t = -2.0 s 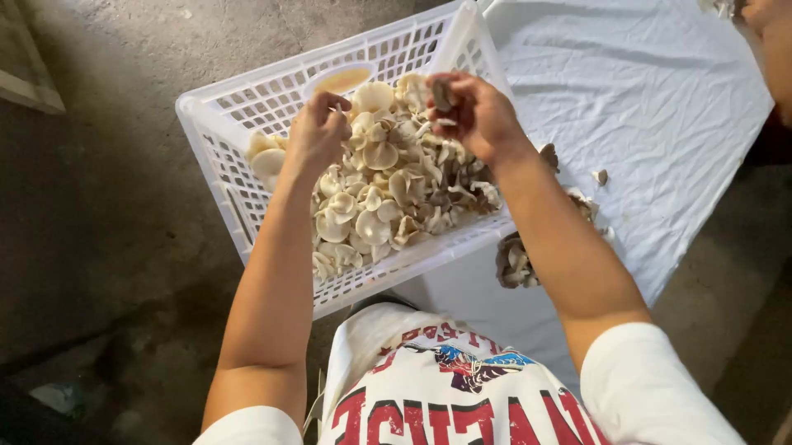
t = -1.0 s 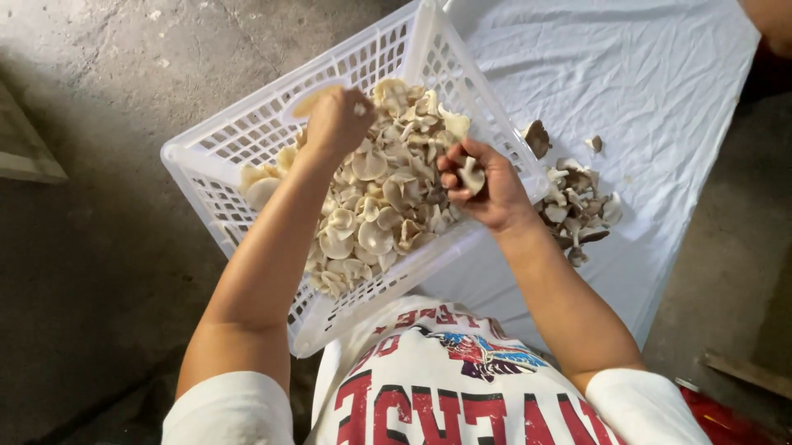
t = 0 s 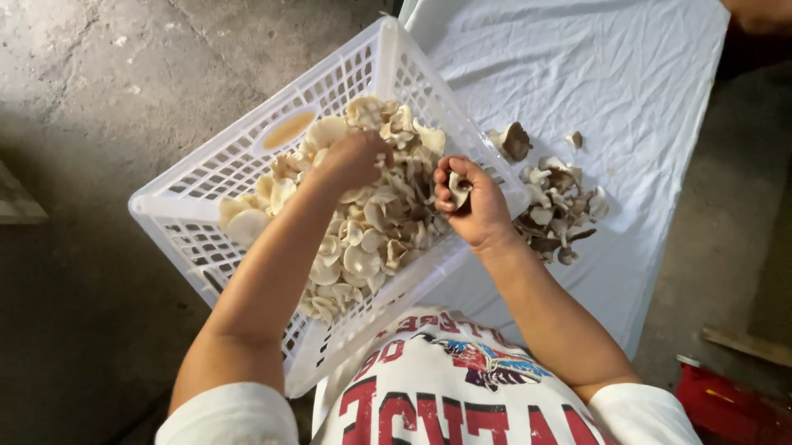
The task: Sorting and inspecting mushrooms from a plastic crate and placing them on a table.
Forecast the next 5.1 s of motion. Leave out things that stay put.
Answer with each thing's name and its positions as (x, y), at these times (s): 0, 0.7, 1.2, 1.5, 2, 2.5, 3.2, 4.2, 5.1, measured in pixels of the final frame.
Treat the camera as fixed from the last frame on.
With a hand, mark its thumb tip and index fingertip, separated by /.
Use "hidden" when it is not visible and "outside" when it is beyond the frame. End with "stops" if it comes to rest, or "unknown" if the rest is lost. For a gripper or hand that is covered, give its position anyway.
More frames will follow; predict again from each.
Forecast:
bunch of small grey-brown oyster mushrooms: (459, 189) (449, 198) (448, 205) (441, 206) (404, 228) (282, 238) (266, 257) (243, 307) (428, 218)
large cream oyster mushroom: hidden hidden hidden (382, 173) (373, 190) (214, 204) (213, 241) (203, 310) hidden
left hand: (383, 175)/(391, 162) (384, 186)/(387, 177) (384, 186)/(386, 174) (382, 191)/(386, 178) (373, 221)/(376, 211) (188, 276)/(183, 250) (128, 310)/(166, 289) (47, 350)/(85, 336) (386, 156)/(383, 135)
right hand: (451, 160)/(441, 165) (438, 176)/(430, 169) (434, 182)/(430, 171) (426, 185)/(423, 175) (387, 201)/(390, 203) (240, 209)/(247, 198) (228, 238)/(230, 232) (213, 302)/(222, 299) (430, 178)/(404, 191)

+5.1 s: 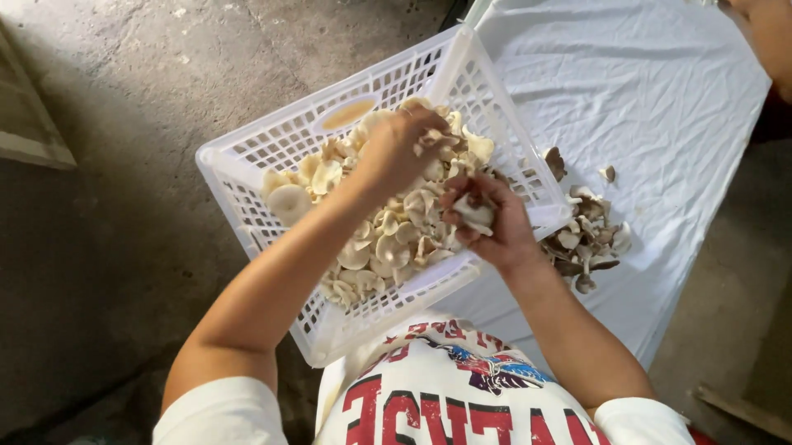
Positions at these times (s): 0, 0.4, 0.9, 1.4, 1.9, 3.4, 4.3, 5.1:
bunch of small grey-brown oyster mushrooms: (474, 214) (498, 197) (504, 193) (499, 185) (503, 185) (494, 187) (500, 187) (503, 188)
left hand: (446, 148)/(448, 128) (400, 129)/(408, 117) (409, 92)/(413, 108) (477, 112)/(471, 114) (429, 113)/(430, 106) (464, 165)/(465, 152) (475, 187)/(478, 182) (454, 164)/(451, 172)
right hand: (484, 177)/(455, 185) (503, 166)/(481, 165) (508, 159)/(485, 161) (516, 151)/(481, 155) (512, 153)/(486, 158) (493, 160)/(487, 157) (496, 162)/(503, 157) (498, 157)/(503, 154)

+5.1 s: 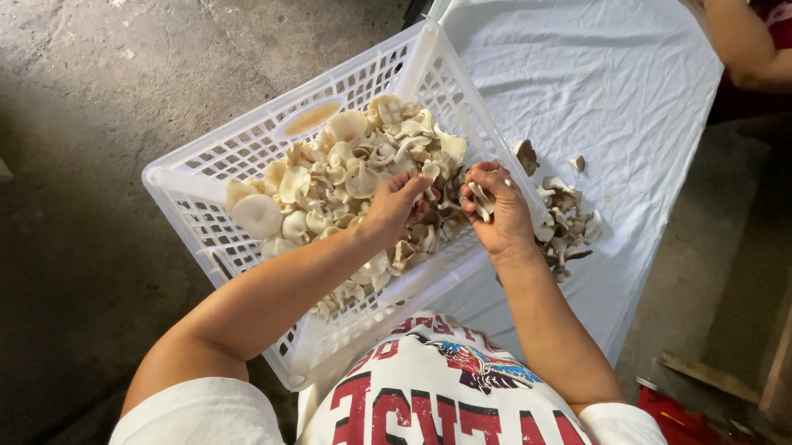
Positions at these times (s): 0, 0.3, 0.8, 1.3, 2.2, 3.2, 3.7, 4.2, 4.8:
bunch of small grey-brown oyster mushrooms: (481, 201) (479, 201) (470, 203) (460, 206) (483, 192) (482, 189) (472, 191) (483, 190) (474, 196)
small pale grey mushroom: (429, 173) (432, 169) (421, 179) (443, 193) hidden hidden hidden hidden hidden
left hand: (429, 177)/(427, 186) (428, 176)/(426, 184) (396, 138)/(438, 159) (408, 139)/(435, 141) (352, 149)/(363, 153) (395, 130)/(394, 128) (467, 147)/(461, 147) (393, 205)/(404, 201) (449, 214)/(456, 185)
right hand: (474, 170)/(479, 167) (472, 170)/(473, 168) (461, 178)/(466, 176) (440, 198)/(446, 185) (480, 175)/(480, 158) (481, 174)/(482, 156) (470, 185)/(476, 169) (482, 178)/(480, 168) (471, 185)/(470, 176)

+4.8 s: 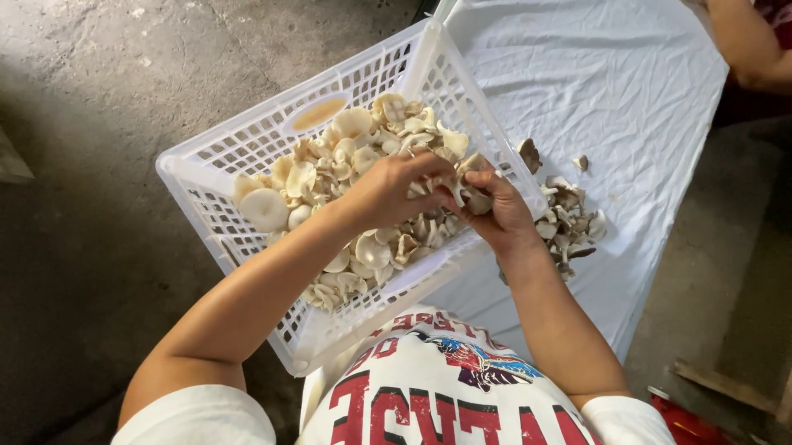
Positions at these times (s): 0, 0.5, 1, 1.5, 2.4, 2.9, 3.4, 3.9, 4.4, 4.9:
bunch of small grey-brown oyster mushrooms: (471, 185) (478, 179) (456, 194) (467, 183) (457, 196) (478, 180) (460, 196) (471, 184) (490, 174) (492, 175)
left hand: (446, 201)/(453, 172) (390, 195)/(396, 188) (420, 180)/(421, 158) (378, 229)/(374, 215) (427, 181)/(424, 166) (412, 226)/(429, 222) (417, 166)/(416, 152) (412, 172)/(415, 164) (403, 200)/(410, 188) (412, 174)/(421, 165)
right hand: (468, 174)/(468, 166) (481, 168)/(478, 157) (449, 190)/(438, 165) (468, 173)/(460, 157) (449, 193)/(441, 175) (482, 168)/(472, 151) (457, 188)/(438, 152) (475, 174)/(463, 154) (502, 158)/(492, 156) (499, 160)/(492, 161)

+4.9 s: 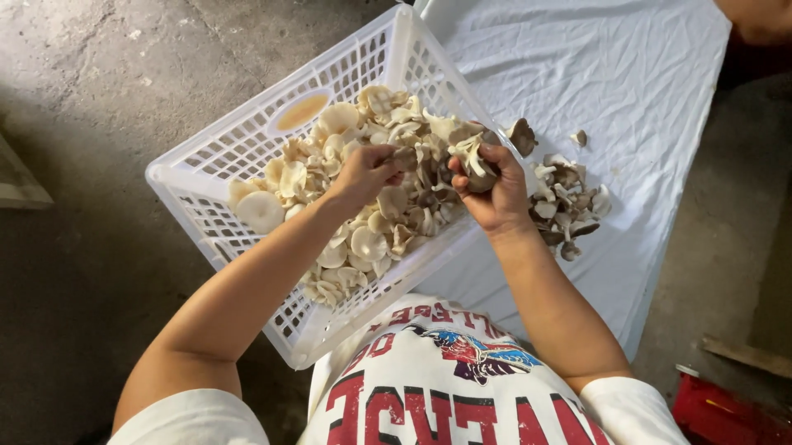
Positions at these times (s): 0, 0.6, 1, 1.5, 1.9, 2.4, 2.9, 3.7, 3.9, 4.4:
bunch of small grey-brown oyster mushrooms: (476, 158) (591, 141) (566, 184) stops
small grey-capped mushroom: (405, 158) (413, 172) (410, 176) (476, 158) (556, 203) hidden hidden hidden hidden hidden
bunch of broad brown oyster mushrooms: hidden hidden hidden hidden hidden hidden (414, 147) (488, 160) (491, 138) (486, 154)
left hand: (400, 164)/(408, 155) (435, 168)/(416, 177) (408, 115)/(427, 154) (462, 115)/(486, 131) (435, 138)/(421, 181) (430, 155)/(424, 133) (417, 155)/(422, 144) (477, 163)/(489, 149) (451, 153)/(456, 126) (416, 171)/(418, 166)
right hand: (481, 142)/(475, 144) (597, 133)/(594, 120) (566, 187)/(574, 180) (468, 152)/(484, 122) (570, 194)/(568, 194) (493, 319)/(497, 300) (516, 289)/(527, 274) (489, 165)/(510, 136) (487, 133)/(493, 127) (481, 144)/(478, 139)

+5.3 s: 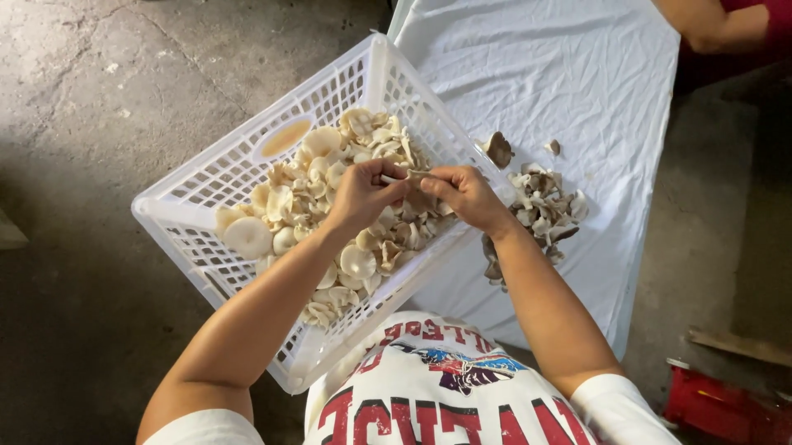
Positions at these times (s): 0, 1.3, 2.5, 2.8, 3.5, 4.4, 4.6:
bunch of broad brown oyster mushrooms: (423, 189) (436, 171) (435, 185) (456, 170) (469, 158) (490, 157) (489, 158)
long-stemmed oyster mushroom: hidden hidden hidden (392, 133) (409, 140) (502, 136) (501, 137)
left hand: (410, 185)/(406, 178) (424, 187)/(423, 162) (407, 177)/(410, 174) (399, 166)/(395, 151) (405, 153)/(403, 151) (443, 183)/(440, 172) (436, 173)/(438, 167)
right hand: (417, 181)/(422, 201) (437, 153)/(425, 151) (435, 172)/(423, 179) (452, 156)/(453, 149) (463, 150)/(462, 132) (491, 159)/(497, 135) (491, 162)/(496, 139)

